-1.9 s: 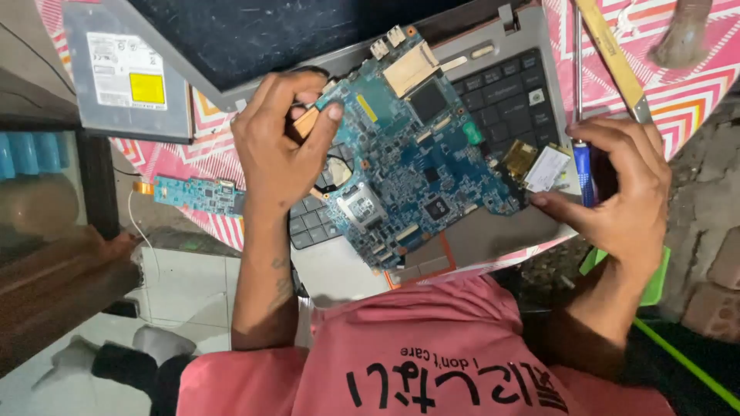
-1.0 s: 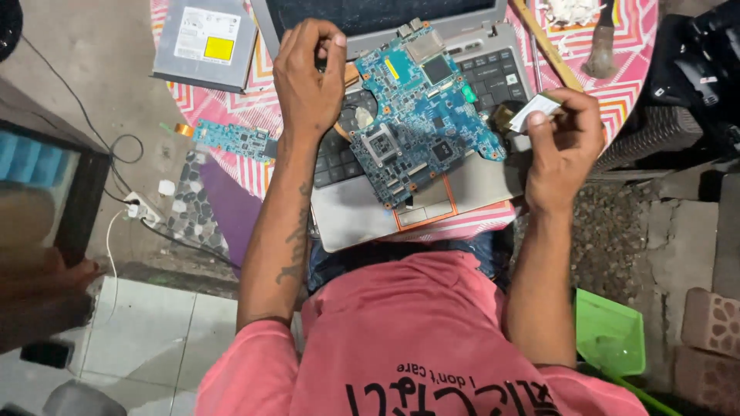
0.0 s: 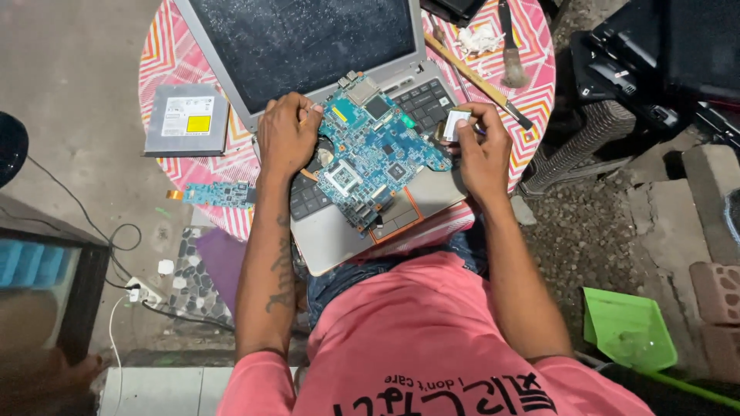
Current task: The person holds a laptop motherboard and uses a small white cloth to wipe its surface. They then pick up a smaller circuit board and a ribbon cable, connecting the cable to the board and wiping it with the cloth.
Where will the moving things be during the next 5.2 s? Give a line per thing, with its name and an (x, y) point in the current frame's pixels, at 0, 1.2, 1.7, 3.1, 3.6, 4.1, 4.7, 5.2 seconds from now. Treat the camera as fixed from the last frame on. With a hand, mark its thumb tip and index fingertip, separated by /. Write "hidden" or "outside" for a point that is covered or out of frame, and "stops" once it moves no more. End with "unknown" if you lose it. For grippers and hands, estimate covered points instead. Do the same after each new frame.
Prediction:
blue laptop motherboard with copper heat pipe: (368, 150) (366, 157) (356, 73) (378, 189) stops
left hand: (317, 110)/(310, 116) (334, 97)/(336, 102) (274, 37)/(277, 43) unknown
right hand: (467, 122)/(462, 110) (459, 126)/(453, 115) (470, 124)/(467, 111) (470, 126)/(469, 114) (469, 125)/(466, 114) (470, 126)/(469, 116) (455, 136)/(457, 122) (462, 129)/(466, 111)

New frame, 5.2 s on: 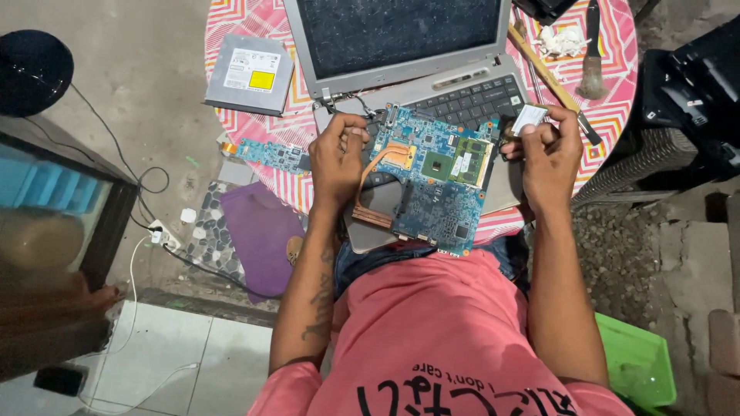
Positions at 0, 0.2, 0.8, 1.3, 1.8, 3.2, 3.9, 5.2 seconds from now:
small white-labelled circuit card with ribbon cable: (528, 120) (527, 116) (519, 118) (519, 120) (512, 122) (523, 126) stops
left hand: (353, 133)/(365, 129) (355, 133)/(367, 130) (362, 131)/(373, 129) (366, 134)/(374, 130) (373, 132)/(374, 130) (376, 138)/(375, 136) (367, 134)/(372, 133) (361, 132)/(366, 133)
right hand: (530, 129)/(539, 111) (524, 131)/(537, 112) (520, 129)/(523, 115) (520, 128)/(521, 117) (517, 130)/(518, 116) (526, 132)/(543, 104) (524, 134)/(545, 102) (527, 131)/(532, 116)

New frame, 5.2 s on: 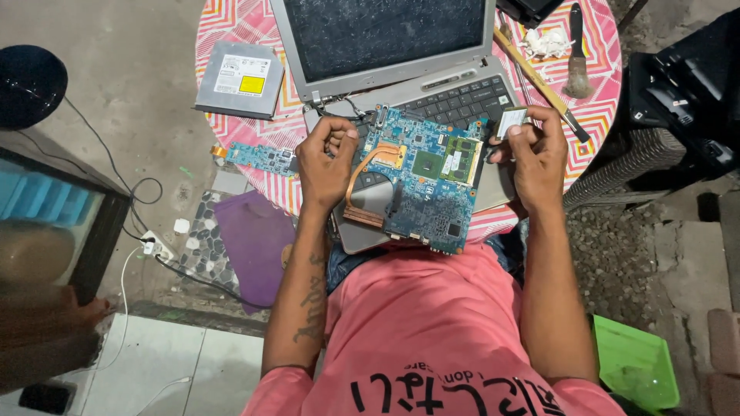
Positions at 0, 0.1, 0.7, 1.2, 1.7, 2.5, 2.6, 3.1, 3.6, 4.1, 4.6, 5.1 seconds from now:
blue laptop motherboard with copper heat pipe: (424, 176) (424, 176) (424, 176) (424, 176) (425, 175) (446, 182) (449, 177) (425, 82) (415, 92) stops
small white-labelled circuit card with ribbon cable: (511, 122) (508, 124) (505, 124) (500, 125) (502, 124) (533, 113) (550, 109) (531, 112) (506, 121) (501, 125) (496, 129) (504, 120)
left hand: (349, 133)/(354, 133) (348, 132)/(354, 133) (347, 132)/(354, 133) (350, 133)/(354, 133) (379, 213)/(368, 176) (404, 237)/(406, 213) (403, 219)/(407, 194) (359, 30)/(366, 32) (363, 54)/(364, 44) (360, 59)/(367, 51) stops
right hand: (514, 128)/(519, 113) (512, 128)/(517, 114) (505, 135)/(512, 116) (505, 134)/(510, 116) (506, 133)/(511, 117) (532, 122)/(537, 109) (546, 118)/(552, 106) (531, 121)/(538, 111) (511, 127)/(515, 124) (506, 131)/(510, 126) (518, 125)/(518, 122) (513, 128)/(511, 125)

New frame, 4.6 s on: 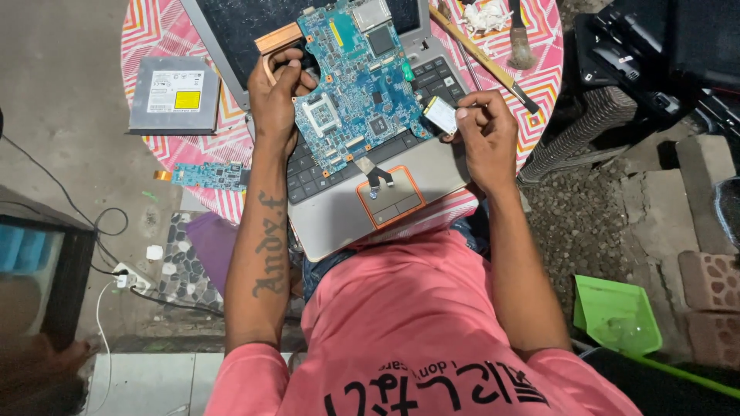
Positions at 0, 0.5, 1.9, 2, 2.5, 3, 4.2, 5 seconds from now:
blue laptop motherboard with copper heat pipe: (356, 86) (357, 87) (359, 83) (359, 84) (358, 84) (358, 84) (369, 83) (386, 107)
small white-labelled circuit card with ribbon cable: (441, 114) (447, 103) (459, 105) (458, 104) (452, 103) (451, 104) (447, 109) (445, 126)
left hand: (296, 60)/(299, 52) (297, 59)/(299, 54) (297, 61)/(298, 54) (297, 61)/(298, 54) (299, 60)/(297, 55) (299, 61)/(296, 54) (319, 89)/(319, 84) (346, 151)/(348, 115)
right hand: (461, 107)/(461, 105) (457, 111)/(455, 108) (460, 113)/(469, 109) (459, 113)/(468, 109) (457, 113)/(464, 106) (456, 114)/(463, 105) (455, 115)/(459, 105) (453, 127)/(452, 115)

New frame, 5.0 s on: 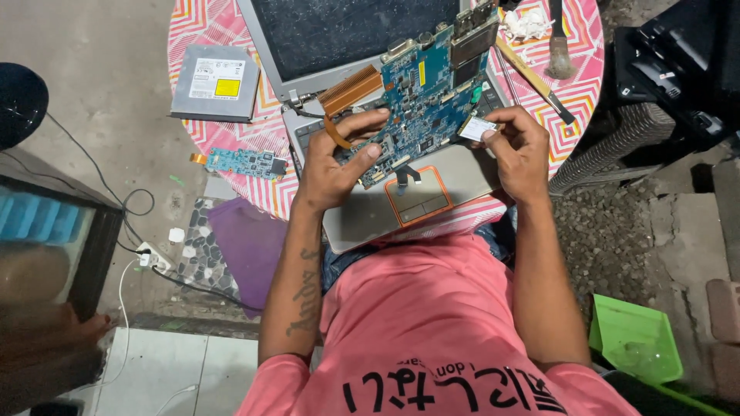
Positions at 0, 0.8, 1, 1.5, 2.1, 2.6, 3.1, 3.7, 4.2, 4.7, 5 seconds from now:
blue laptop motherboard with copper heat pipe: (422, 106) (424, 109) (421, 107) (419, 105) (419, 103) (416, 98) (415, 97) (415, 98) (414, 97) (405, 90) (398, 90)
small white-labelled circuit card with ribbon cable: (478, 129) (473, 131) (474, 129) (475, 128) (474, 129) (472, 127) (526, 102) (518, 102) (499, 120) (480, 122) (481, 122)
left hand: (381, 146)/(386, 111) (376, 184)/(388, 127) (373, 185)/(387, 125) (374, 184)/(387, 124) (374, 183)/(385, 123) (372, 181)/(381, 115) (372, 177)/(379, 114) (371, 177)/(379, 116) (370, 176)/(377, 114) (371, 171)/(368, 100) (366, 167)/(361, 108)
right hand: (486, 131)/(486, 119) (486, 133)/(483, 120) (485, 133)/(482, 121) (486, 133)/(483, 119) (484, 134)/(482, 121) (484, 132)/(481, 120) (527, 111)/(530, 102) (518, 114)/(528, 91) (501, 126)/(504, 115) (488, 131)/(489, 115) (487, 131)/(500, 114)

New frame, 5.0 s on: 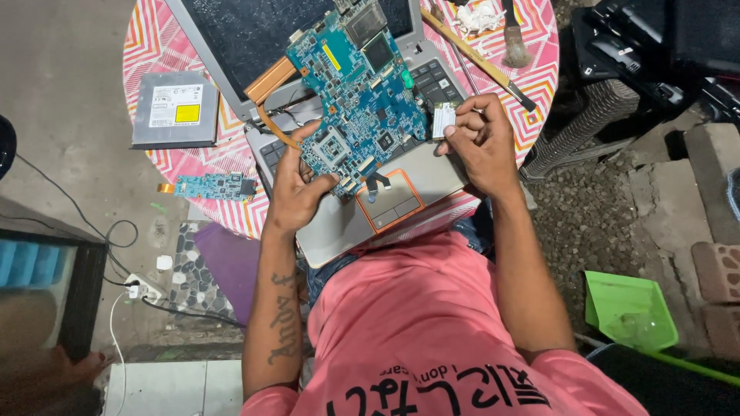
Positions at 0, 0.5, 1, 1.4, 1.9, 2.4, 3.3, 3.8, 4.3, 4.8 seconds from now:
blue laptop motherboard with copper heat pipe: (355, 99) (354, 102) (355, 101) (355, 99) (353, 99) (255, 81) (312, 124) (327, 137) (335, 150) (345, 156)
small white-labelled circuit card with ribbon cable: (443, 121) (444, 122) (443, 123) (442, 124) (443, 125) (465, 109) (457, 115) (453, 118) stops
left hand: (333, 179)/(321, 121) (333, 180)/(317, 127) (332, 179)/(318, 131) (327, 177)/(316, 134) (329, 168)/(315, 125) (237, 145)/(227, 117) (390, 92)/(401, 114) (398, 98)/(411, 112) (397, 96)/(410, 105) (399, 100)/(418, 104)
right hand: (450, 129)/(460, 111) (448, 130)/(458, 99) (450, 130)/(457, 100) (448, 130)/(454, 99) (448, 130)/(454, 100) (470, 116)/(483, 89) (459, 121)/(471, 96) (457, 119)/(462, 94) (455, 122)/(462, 96) (451, 124)/(459, 99)

